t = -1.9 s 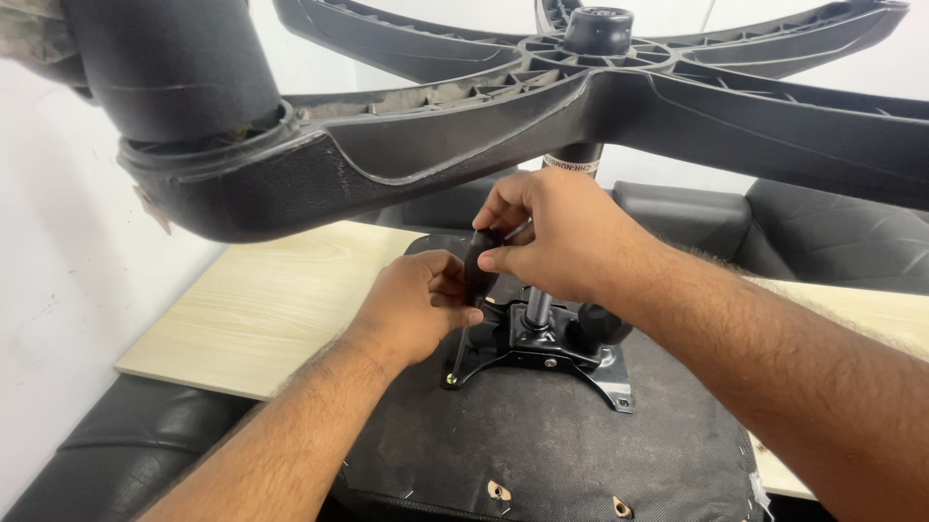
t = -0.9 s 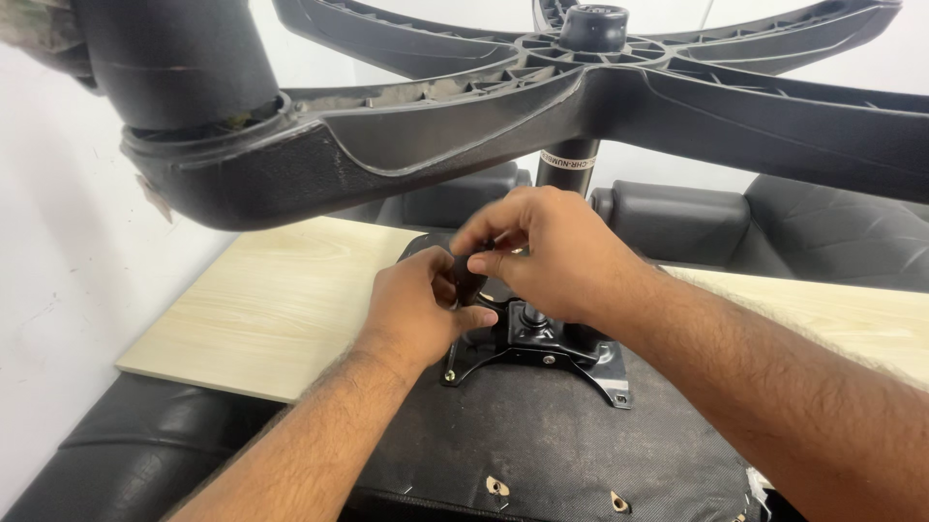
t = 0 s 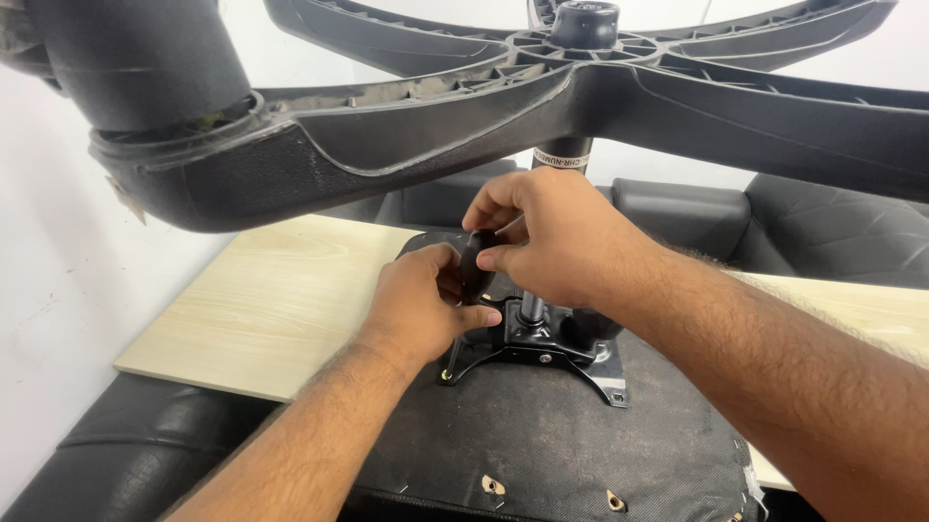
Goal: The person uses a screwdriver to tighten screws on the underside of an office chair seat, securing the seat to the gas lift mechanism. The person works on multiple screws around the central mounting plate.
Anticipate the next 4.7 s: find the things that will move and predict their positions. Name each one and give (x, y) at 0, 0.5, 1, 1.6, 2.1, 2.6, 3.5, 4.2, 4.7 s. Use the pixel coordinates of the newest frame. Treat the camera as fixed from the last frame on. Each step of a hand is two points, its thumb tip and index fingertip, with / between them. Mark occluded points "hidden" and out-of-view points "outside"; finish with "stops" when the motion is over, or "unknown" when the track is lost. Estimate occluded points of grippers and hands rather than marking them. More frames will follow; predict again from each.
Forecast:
left hand: (493, 321)/(470, 281) (473, 307)/(462, 278) (480, 317)/(465, 281) (474, 319)/(468, 274) (466, 314)/(468, 284) (478, 314)/(452, 290) (474, 316)/(469, 277) (476, 324)/(461, 291) (481, 321)/(457, 287)
right hand: (478, 261)/(475, 230) (457, 267)/(459, 246) (475, 271)/(467, 236) (463, 274)/(457, 250) (462, 271)/(466, 249) (451, 282)/(455, 266) (468, 279)/(465, 246) (461, 281)/(461, 254) (449, 287)/(458, 251)

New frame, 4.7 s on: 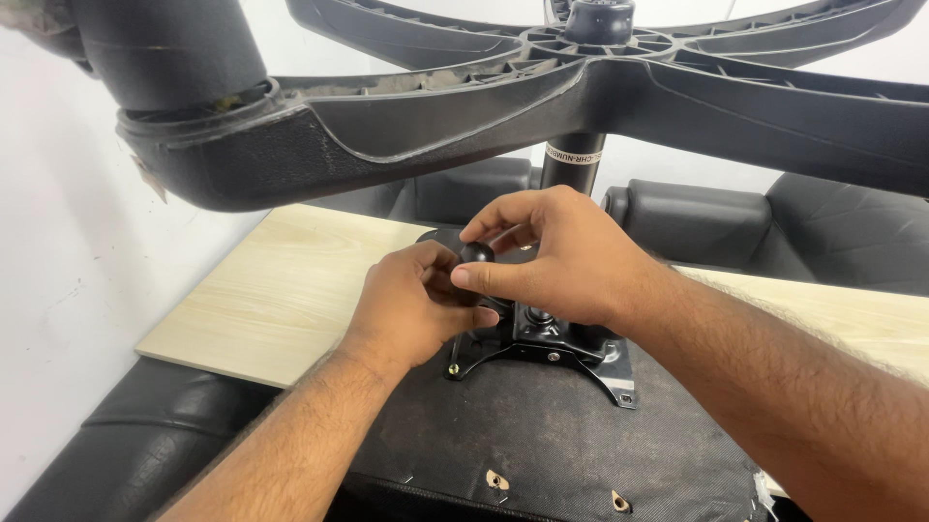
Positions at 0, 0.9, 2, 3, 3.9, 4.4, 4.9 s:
black-handled screwdriver: (467, 300) (469, 296) (468, 294) (464, 296) (468, 304) (464, 303) (536, 315)
left hand: (490, 318)/(467, 283) (487, 309)/(477, 280) (488, 308)/(478, 276) (488, 319)/(460, 291) (454, 405)/(448, 357) (456, 406)/(454, 365) (450, 379)/(454, 365)
right hand: (459, 282)/(468, 246) (484, 271)/(477, 231) (473, 266)/(465, 240) (477, 263)/(469, 234) (488, 283)/(468, 251) (474, 277)/(454, 250) (599, 286)/(593, 265)

